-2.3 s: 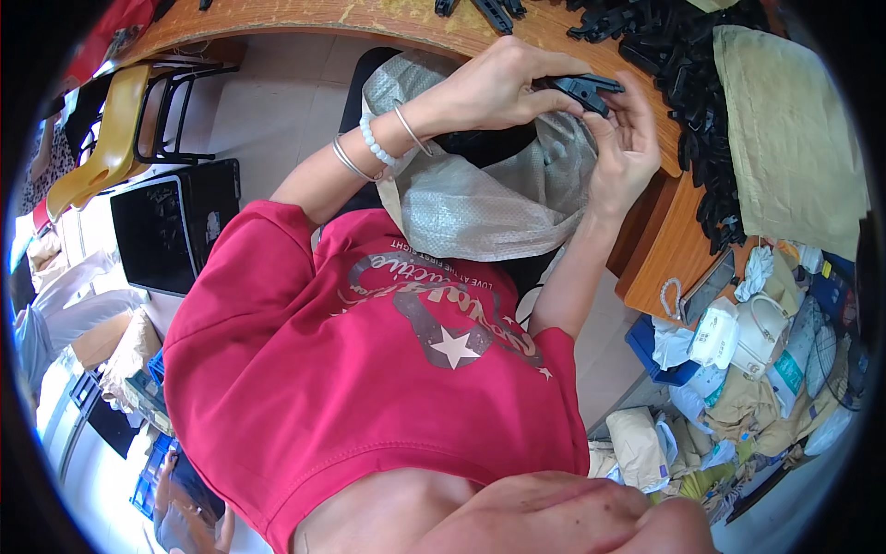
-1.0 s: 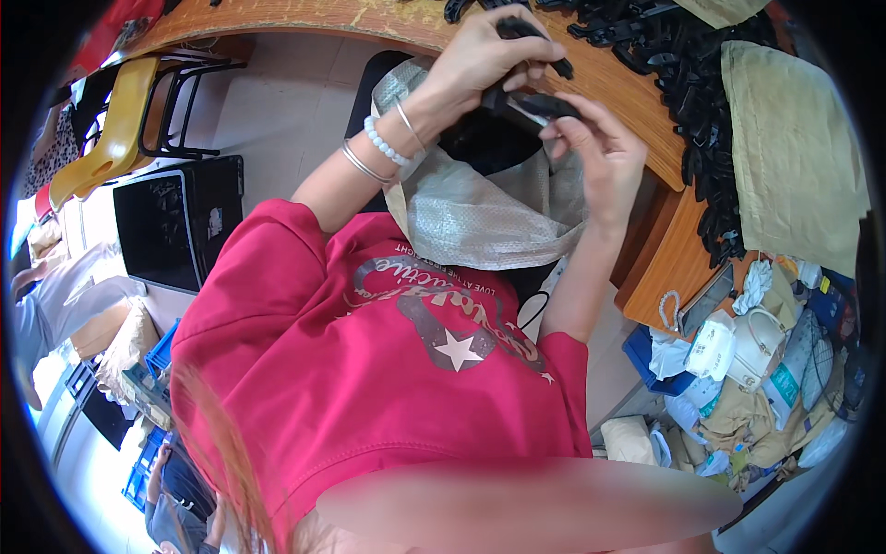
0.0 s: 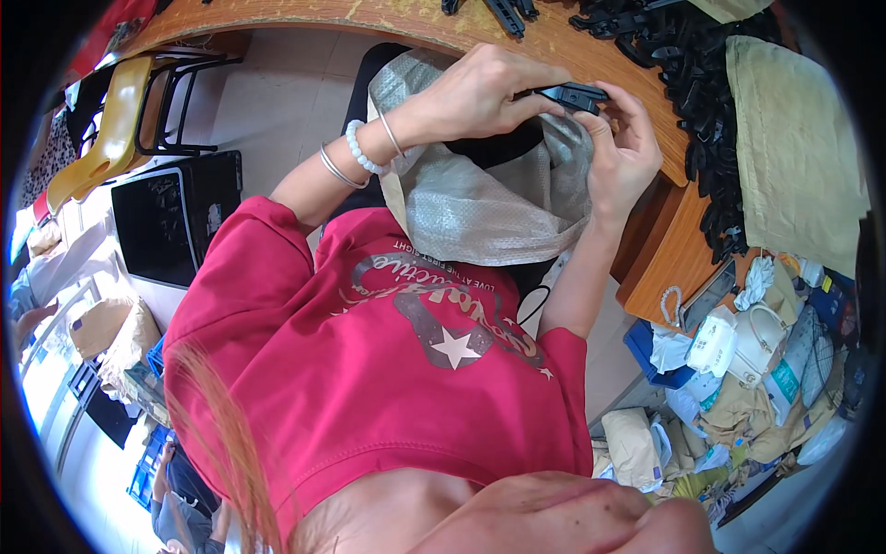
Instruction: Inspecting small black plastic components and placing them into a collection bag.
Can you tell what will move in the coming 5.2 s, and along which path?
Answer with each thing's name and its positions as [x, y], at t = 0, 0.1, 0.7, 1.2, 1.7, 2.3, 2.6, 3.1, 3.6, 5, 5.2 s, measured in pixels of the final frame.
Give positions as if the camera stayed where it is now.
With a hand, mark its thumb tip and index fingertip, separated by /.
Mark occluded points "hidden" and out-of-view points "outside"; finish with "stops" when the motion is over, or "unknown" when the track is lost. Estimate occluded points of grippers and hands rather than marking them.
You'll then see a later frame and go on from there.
black plastic clip body: [504, 15] [504, 15] [529, 14] [543, 32] [568, 69] hidden hidden hidden hidden hidden hidden
black plastic clip lever: hidden hidden [625, 62] [614, 73] [576, 84] hidden hidden hidden hidden hidden hidden
black plastic clip body: hidden hidden hidden hidden hidden hidden outside [558, 51] [561, 75] hidden hidden
black plastic clip lever: hidden hidden hidden hidden hidden [655, 84] [639, 78] [568, 85] [573, 89] hidden hidden
black plastic clip body: hidden hidden hidden hidden hidden hidden hidden hidden hidden [532, 36] [562, 66]
black plastic clip lever: hidden hidden hidden hidden hidden hidden hidden hidden hidden [667, 78] [564, 126]
left hand: [553, 114]/[569, 80] [557, 121]/[568, 88] [523, 26]/[525, 17] [531, 36]/[535, 34] [558, 94]/[567, 66] outside/[446, 5] [474, 3]/outside [552, 53]/[558, 53] [555, 107]/[566, 68] [525, 36]/[513, 33] [561, 49]/[562, 60]
right hand: [575, 108]/[598, 84] [574, 111]/[593, 90] [627, 65]/[637, 59] [605, 88]/[618, 64] [584, 93]/[604, 70] [638, 74]/[660, 75] [626, 80]/[638, 74] [578, 90]/[576, 64] [574, 98]/[597, 73] [648, 82]/[669, 71] [589, 100]/[592, 85]

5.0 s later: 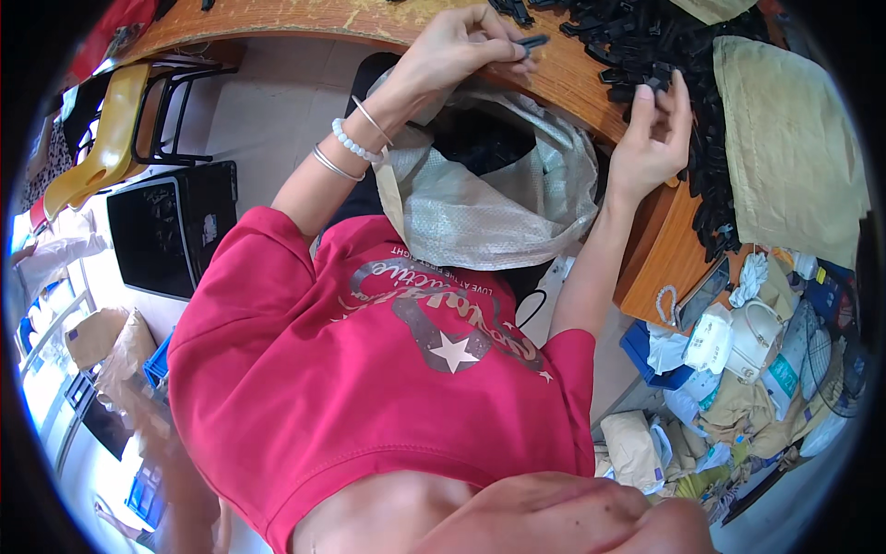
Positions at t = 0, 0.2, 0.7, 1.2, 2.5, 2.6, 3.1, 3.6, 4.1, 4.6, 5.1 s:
black plastic clip body: [527, 44] [557, 74] [569, 86] [563, 101] hidden hidden hidden hidden hidden hidden hidden
black plastic clip lever: [659, 83] [559, 132] [585, 107] [571, 111] hidden hidden hidden hidden hidden hidden hidden
black plastic clip body: hidden hidden hidden hidden [541, 63] [551, 69] [583, 103] [556, 124] hidden hidden hidden
black plastic clip lever: hidden hidden hidden hidden [690, 106] [687, 120] [585, 118] [566, 131] hidden hidden hidden
black plastic clip body: hidden hidden hidden hidden hidden hidden hidden hidden hidden [562, 39] [578, 83]
black plastic clip lever: hidden hidden hidden hidden hidden hidden hidden hidden hidden [667, 142] [598, 114]
left hand: [521, 45]/[510, 41] [556, 57]/[557, 67] [564, 102]/[566, 90] [561, 121]/[575, 91] [546, 61]/[544, 63] [554, 65]/[557, 65] [571, 133]/[582, 104] [553, 151]/[568, 117] outside [549, 34]/[538, 36] [575, 79]/[580, 84]
right hand: [641, 88]/[661, 76] [583, 107]/[586, 92] [574, 109]/[576, 94] [574, 111]/[591, 94] [681, 107]/[695, 104] [682, 116]/[697, 109] [591, 121]/[600, 108] [569, 138]/[587, 119] [649, 96]/[662, 95] [661, 137]/[676, 134] [598, 116]/[610, 106]

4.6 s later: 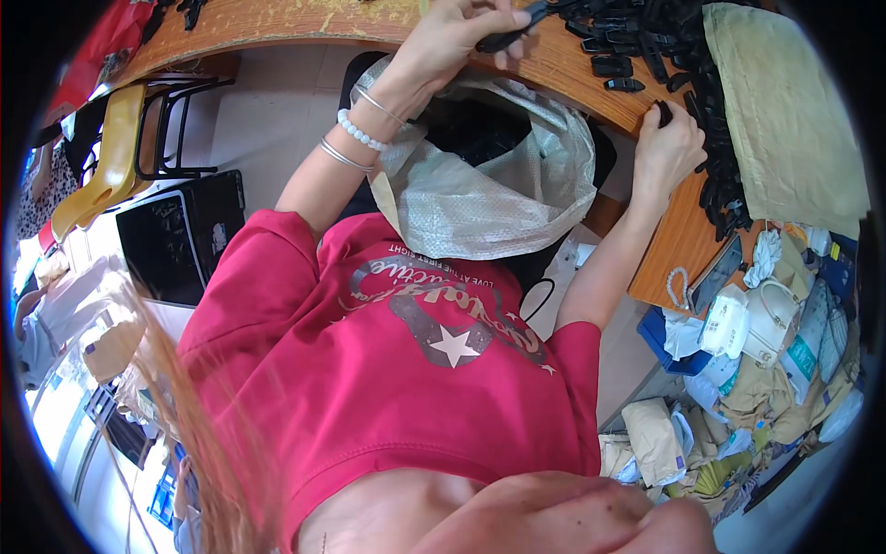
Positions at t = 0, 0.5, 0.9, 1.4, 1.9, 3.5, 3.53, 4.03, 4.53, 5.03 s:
black plastic clip body: [533, 15] [558, 59] [559, 71] [557, 81] [554, 94] hidden hidden hidden hidden hidden
black plastic clip lever: [663, 114] [580, 88] [551, 92] [566, 94] [567, 102] hidden hidden hidden hidden hidden
black plastic clip body: hidden hidden hidden hidden hidden hidden hidden hidden [484, 7] [568, 56]
black plastic clip lever: hidden hidden hidden hidden hidden [610, 67] [610, 67] [610, 67] [593, 61] [563, 78]
left hand: [519, 12]/[509, 16] [552, 55]/[561, 60] [557, 68]/[561, 70] [551, 105]/[567, 78] [567, 120]/[568, 95] [579, 122]/[588, 95] [574, 124]/[585, 92] [525, 86]/[528, 51] [487, 12]/[466, 3] [554, 68]/[557, 74]
right hand: [656, 109]/[671, 104] [579, 89]/[593, 79] [567, 90]/[565, 72] [573, 104]/[591, 80] [571, 115]/[585, 97] [588, 122]/[608, 104] [587, 121]/[609, 102] [595, 93]/[603, 76] [593, 69]/[603, 53] [580, 82]/[576, 66]

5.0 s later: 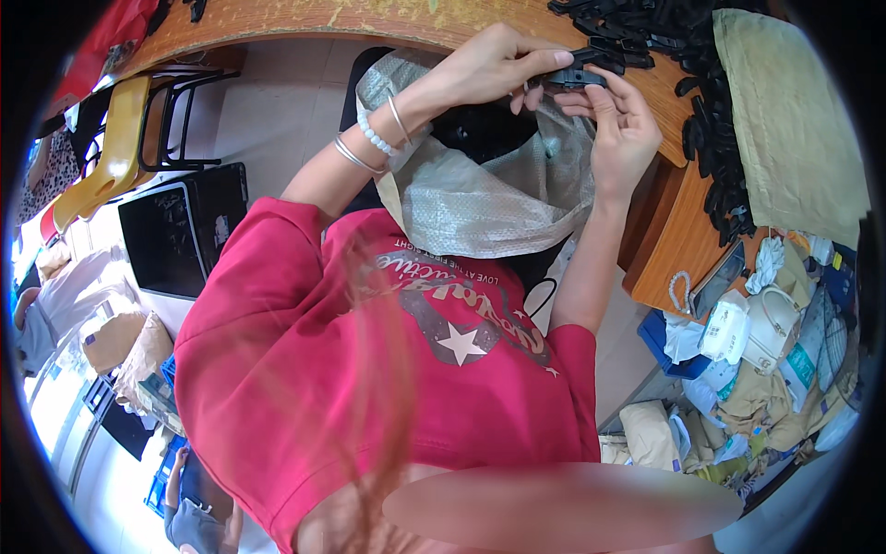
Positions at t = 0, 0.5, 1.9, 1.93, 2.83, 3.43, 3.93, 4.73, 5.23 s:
black plastic clip body: [579, 57] [575, 80] hidden hidden hidden hidden hidden hidden hidden
black plastic clip body: hidden hidden hidden hidden hidden [551, 51] [579, 50] hidden hidden
black plastic clip lever: hidden hidden hidden hidden [592, 47] [572, 63] [581, 64] hidden hidden
left hand: [564, 68]/[567, 75] [557, 100]/[578, 67] [571, 85]/[576, 57] [570, 86]/[577, 58] [608, 8]/outside [572, 40]/[573, 44] [566, 71]/[584, 32] [582, 1]/outside [579, 27]/[603, 26]
right hand: [590, 83]/[586, 68] [579, 96]/[595, 69] [588, 86]/[595, 66] [589, 86]/[600, 64] [598, 57]/[603, 48] [584, 75]/[587, 56] [583, 77]/[593, 61] [582, 40]/[590, 33] [608, 89]/[609, 74]

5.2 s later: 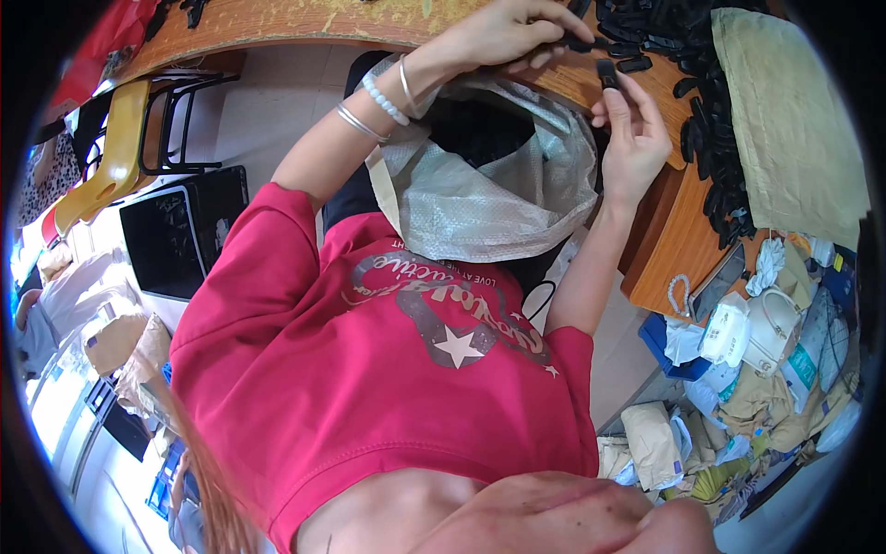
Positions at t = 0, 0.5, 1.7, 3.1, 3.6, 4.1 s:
black plastic clip body: [576, 19] [562, 58] hidden hidden hidden hidden
black plastic clip lever: [608, 76] [571, 78] hidden hidden hidden hidden
black plastic clip lever: hidden hidden hidden hidden [595, 66] [630, 72]
left hand: [573, 29]/[597, 28] [559, 46]/[564, 65] [588, 52]/[588, 31] [545, 40]/[542, 29] [551, 21]/[537, 6] [549, 40]/[545, 28]
right hand: [603, 91]/[604, 77] [582, 90]/[590, 71] [635, 59]/[648, 56] [592, 64]/[604, 48] [589, 68]/[604, 55] [628, 77]/[625, 63]

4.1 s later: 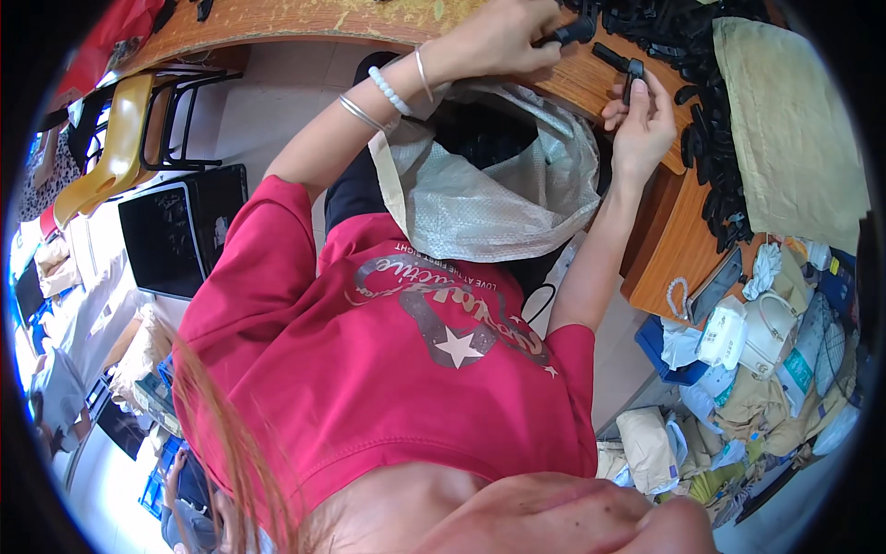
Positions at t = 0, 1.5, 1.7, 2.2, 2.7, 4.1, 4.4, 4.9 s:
black plastic clip body: [570, 32] [541, 92] hidden hidden hidden hidden hidden hidden
black plastic clip lever: [634, 79] [558, 99] hidden hidden hidden hidden hidden hidden
black plastic clip lever: [611, 57] [611, 57] [619, 60] [574, 67] [560, 62] hidden hidden hidden
black plastic clip body: hidden hidden hidden [490, 13] [550, 52] hidden hidden hidden
black plastic clip body: hidden hidden hidden hidden hidden [510, 14] [550, 38] [574, 58]
black plastic clip lever: hidden hidden hidden hidden hidden [640, 81] [622, 80] [578, 80]
left hand: [557, 45]/[553, 33] [546, 126]/[552, 92] [499, 70]/[494, 47] [487, 10]/[477, 11] [545, 76]/[559, 47] [520, 16]/[505, 15] [543, 29]/[550, 27] [560, 52]/[569, 53]
right hand: [633, 83]/[629, 70] [577, 104]/[586, 82] [618, 71]/[625, 56] [573, 68]/[576, 54] [564, 70]/[577, 53] [634, 74]/[646, 73] [636, 78]/[642, 67] [596, 99]/[592, 74]

